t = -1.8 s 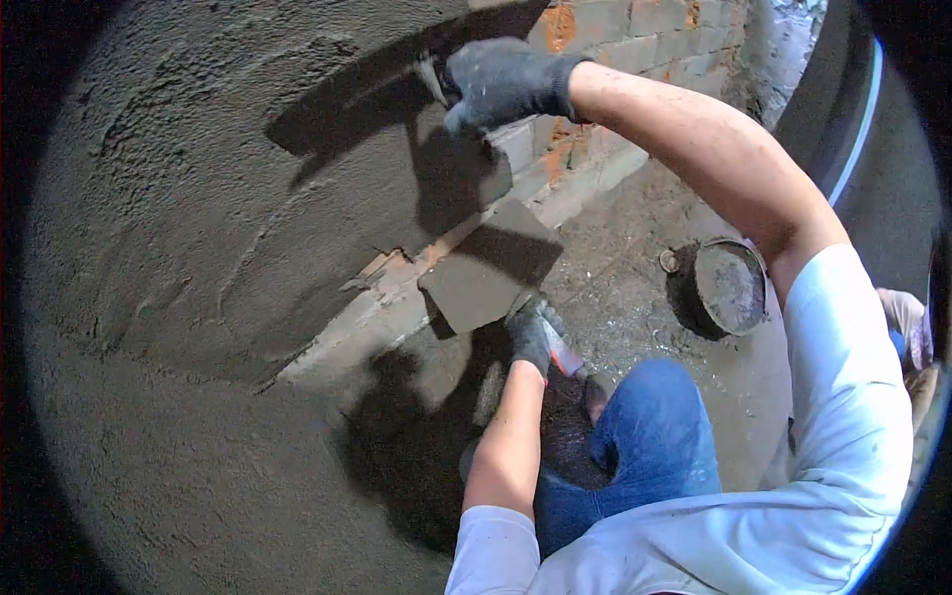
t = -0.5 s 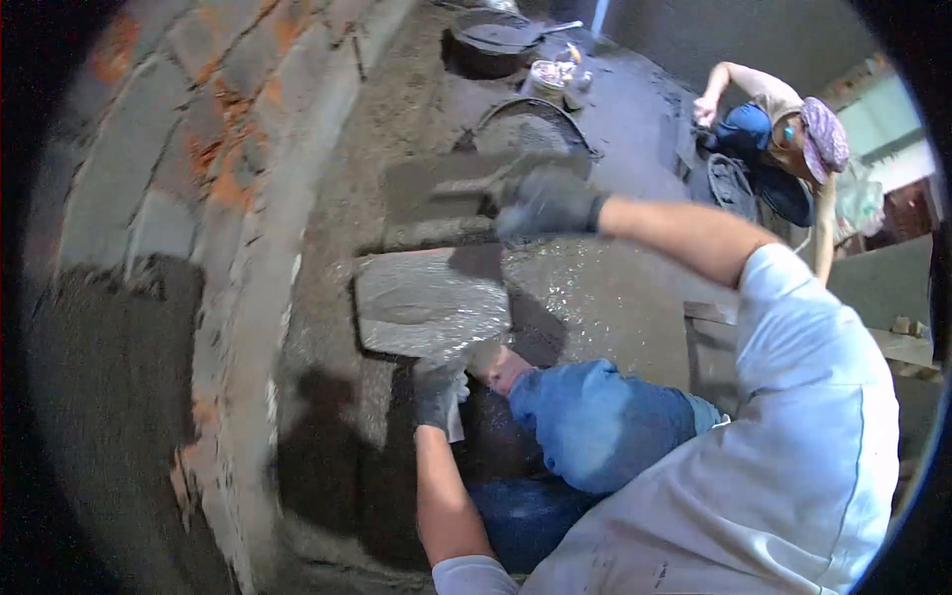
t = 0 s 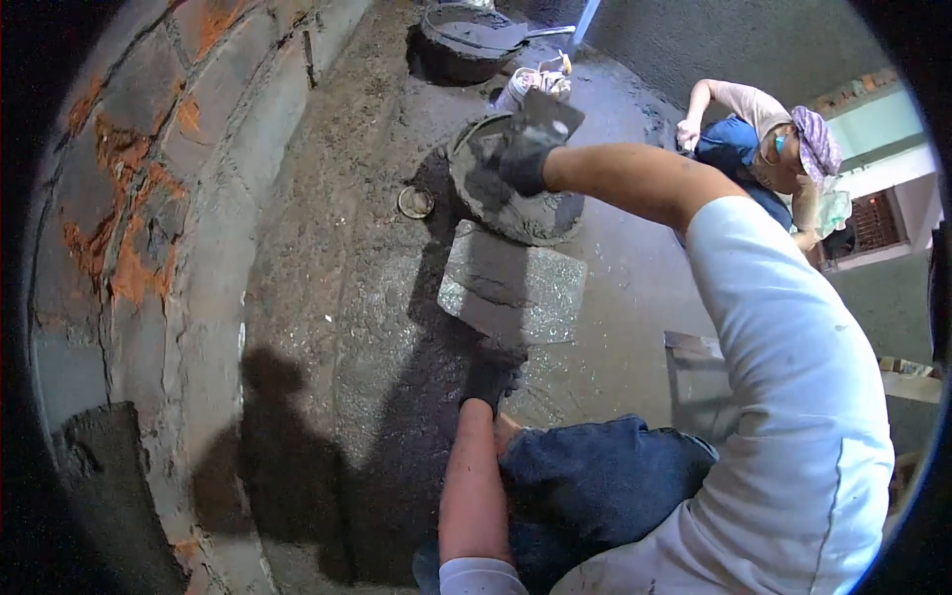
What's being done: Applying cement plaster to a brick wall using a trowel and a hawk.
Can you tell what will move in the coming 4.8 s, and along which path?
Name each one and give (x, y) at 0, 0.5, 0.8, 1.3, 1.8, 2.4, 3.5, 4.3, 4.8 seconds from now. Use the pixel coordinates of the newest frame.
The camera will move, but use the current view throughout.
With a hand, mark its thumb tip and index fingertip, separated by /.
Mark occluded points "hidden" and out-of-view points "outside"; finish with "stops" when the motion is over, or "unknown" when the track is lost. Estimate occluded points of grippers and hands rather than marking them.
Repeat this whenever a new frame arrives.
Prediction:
long rectangular plastering trowel: (516, 149) (591, 173) (530, 302) (334, 505) (205, 583) hidden (499, 236) (562, 160) (561, 204)
flat mortar hawk with handle: (512, 290) (507, 294) (409, 337) outside (291, 558) (284, 546) (415, 367) (515, 292) (440, 337)
left hand: (517, 358)/(513, 373) (520, 357)/(514, 364) (464, 406)/(455, 404) (381, 590)/(359, 588) (343, 534)/(349, 528) (343, 528)/(349, 527) (450, 426)/(445, 429) (509, 359)/(509, 369) (479, 396)/(468, 390)
right hand: (511, 173)/(502, 164) (617, 206)/(624, 197) (584, 364)/(582, 347) (343, 534)/(312, 517) (255, 586)/(238, 561) unknown

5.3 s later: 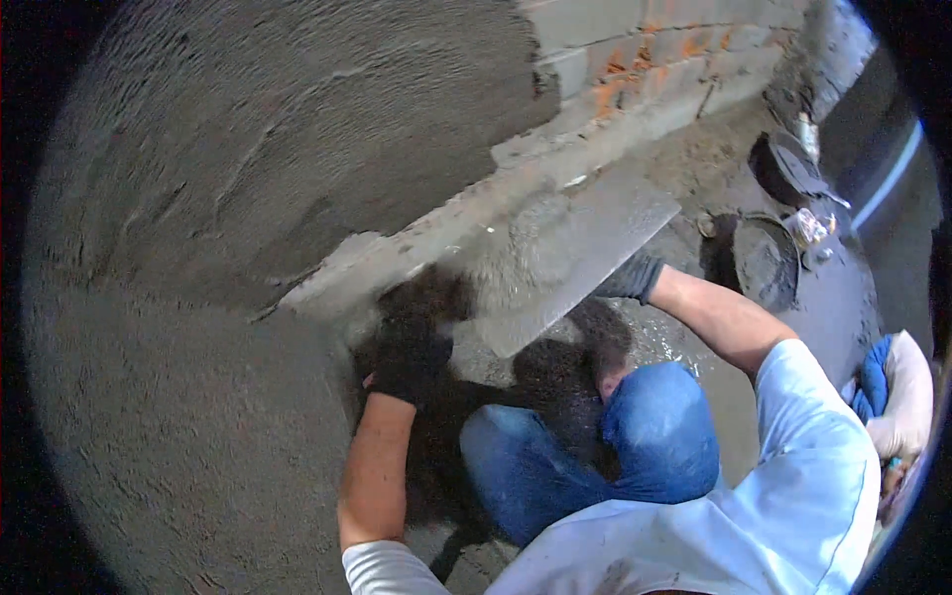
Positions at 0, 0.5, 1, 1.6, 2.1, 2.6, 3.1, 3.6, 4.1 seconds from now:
long rectangular plastering trowel: (573, 256) (399, 252) (353, 197) (400, 277) (700, 264) (808, 236) (793, 256) (785, 264) (556, 259)
flat mortar hawk with handle: (446, 290) (422, 310) (412, 306) (400, 317) (550, 286) (699, 327) (712, 327) (652, 271) (424, 299)
left hand: (453, 317)/(445, 305) (477, 336)/(476, 342) (447, 333)/(452, 338) (452, 337)/(454, 347) (539, 342)/(535, 341) (665, 366)/(657, 372) (682, 360)/(676, 362) (623, 323)/(613, 322) (434, 337)/(431, 311)
right hand: (569, 275)/(560, 249) (417, 284)/(420, 271) (380, 250)/(391, 226) (441, 310)/(455, 297) (692, 304)/(706, 305) (786, 243)/(788, 248) (787, 277)/(781, 269) (758, 318)/(760, 313) (547, 271)/(534, 242)

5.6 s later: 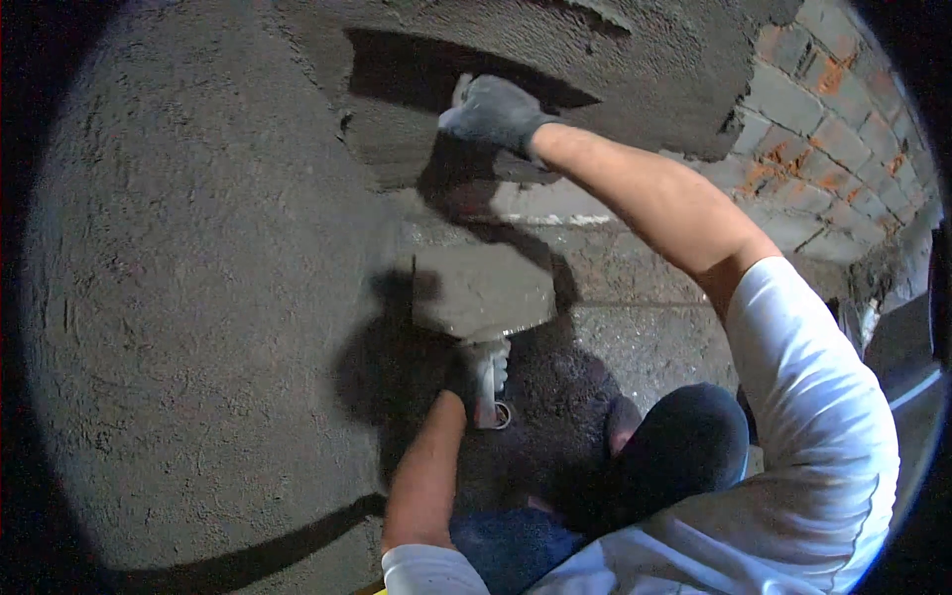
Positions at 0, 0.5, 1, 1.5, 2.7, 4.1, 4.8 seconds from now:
long rectangular plastering trowel: (461, 77) (564, 239) (506, 221) (478, 244) (550, 294) (559, 213) (489, 242)
flat mortar hawk with handle: (482, 292) (508, 283) (474, 293) (454, 286) (441, 289) (487, 260) (507, 316)
left hand: (498, 338)/(494, 355) (528, 331)/(524, 342) (472, 354)/(470, 360) (464, 329)/(459, 330) (443, 365)/(438, 365) (511, 325)/(506, 324) (524, 367)/(521, 370)
right hand: (447, 122)/(472, 120) (565, 290)/(576, 275) (503, 238)/(495, 234) (484, 280)/(491, 288) (504, 337)/(504, 326) (566, 288)/(586, 276) (479, 260)/(472, 248)

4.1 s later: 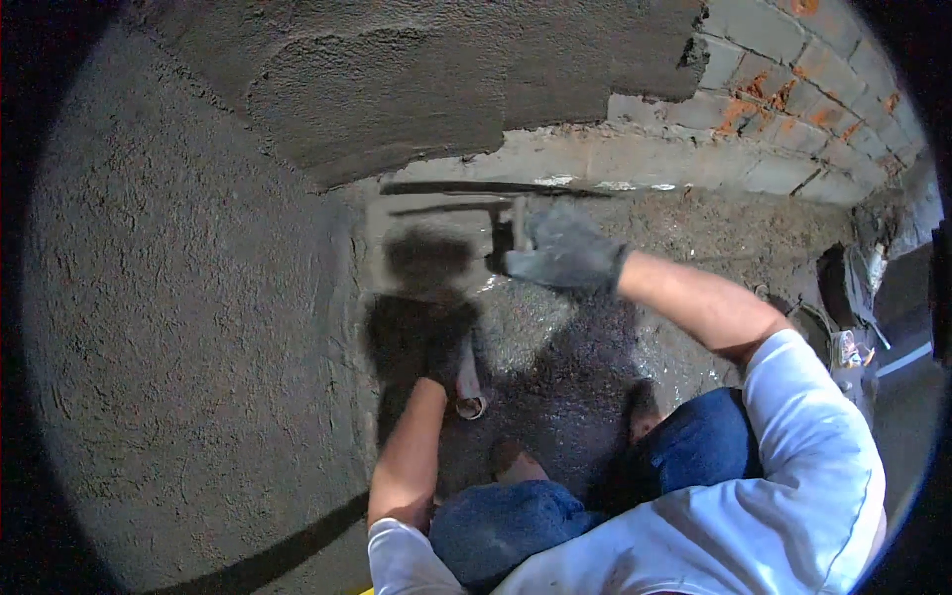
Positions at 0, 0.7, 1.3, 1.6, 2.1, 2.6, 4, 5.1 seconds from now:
long rectangular plastering trowel: (498, 189) (445, 226) (403, 179) (397, 152) (475, 227) (512, 216) (477, 127) (524, 214)
flat mortar hawk with handle: (437, 248) (473, 301) (475, 306) (477, 305) (417, 263) (444, 263) (479, 297) (485, 275)
left hand: (469, 314)/(467, 312) (494, 354)/(494, 356) (494, 356)/(508, 367) (501, 355)/(514, 368) (448, 322)/(453, 324) (478, 313)/(466, 303) (467, 354)/(478, 352) (490, 327)/(493, 339)
right hand: (514, 272)/(540, 253) (437, 246)/(429, 235) (408, 222)/(416, 227) (401, 202)/(410, 205) (511, 271)/(526, 252) (524, 289)/(551, 271) (476, 195)/(489, 186) (532, 256)/(539, 262)

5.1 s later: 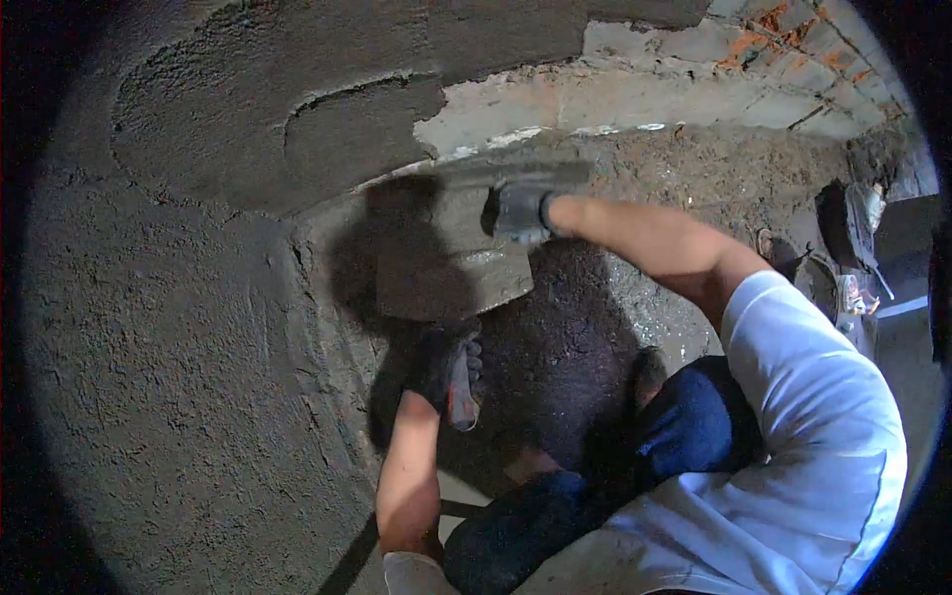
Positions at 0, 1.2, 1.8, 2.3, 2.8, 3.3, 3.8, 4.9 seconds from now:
long rectangular plastering trowel: (488, 177) (419, 245) (470, 256) (478, 202) (453, 213) (375, 201) (335, 197) (412, 174)
flat mortar hawk with handle: (452, 265) (389, 299) (361, 227) (368, 265) (413, 290) (430, 297) (432, 297) (428, 283)
left hand: (469, 326)/(474, 341) (419, 336)/(435, 345) (433, 317)/(439, 312) (436, 317)/(448, 322) (465, 335)/(478, 343) (473, 344)/(477, 341) (491, 339)/(487, 328) (466, 335)/(470, 324)
right hand: (505, 226)/(514, 231) (497, 301)/(505, 279) (508, 315)/(520, 274) (524, 237)/(518, 206) (484, 227)/(476, 214) (395, 237)/(401, 224) (350, 226)/(363, 210) (408, 209)/(401, 190)

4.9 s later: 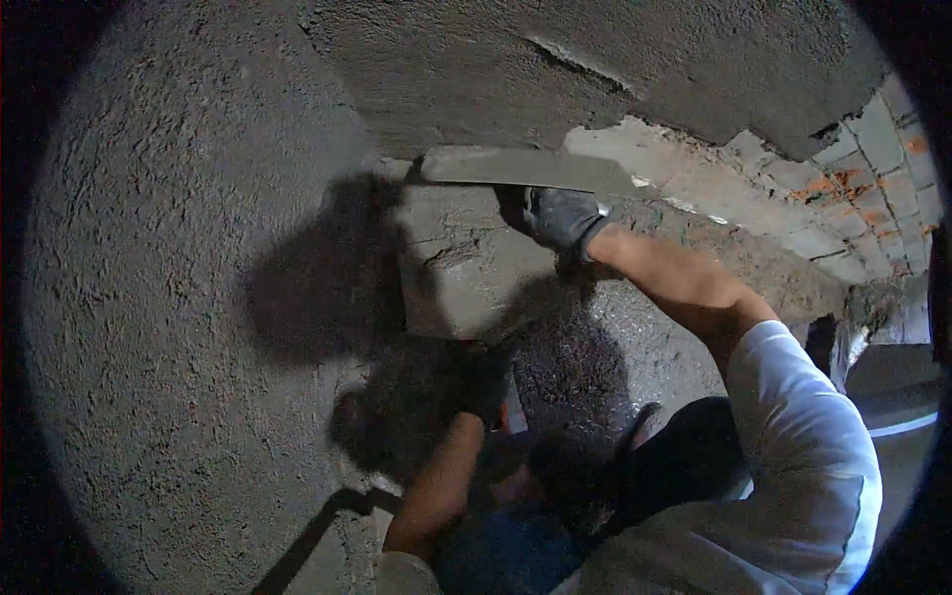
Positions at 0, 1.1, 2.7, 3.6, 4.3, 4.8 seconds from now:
long rectangular plastering trowel: (524, 170) (635, 237) (774, 306) (824, 394) (814, 420) (798, 418)
flat mortar hawk with handle: (476, 280) (549, 246) (676, 279) (715, 424) (700, 422) (706, 430)
left hand: (499, 342)/(500, 333) (551, 334)/(539, 327) (657, 328)/(661, 333) (683, 445)/(678, 440) (664, 442)/(662, 436) (671, 450)/(667, 444)
right hand: (506, 199)/(504, 179) (626, 325)/(631, 310) (756, 367)/(756, 360) (802, 388)/(803, 390) (800, 439)/(797, 422) (788, 430)/(788, 419)

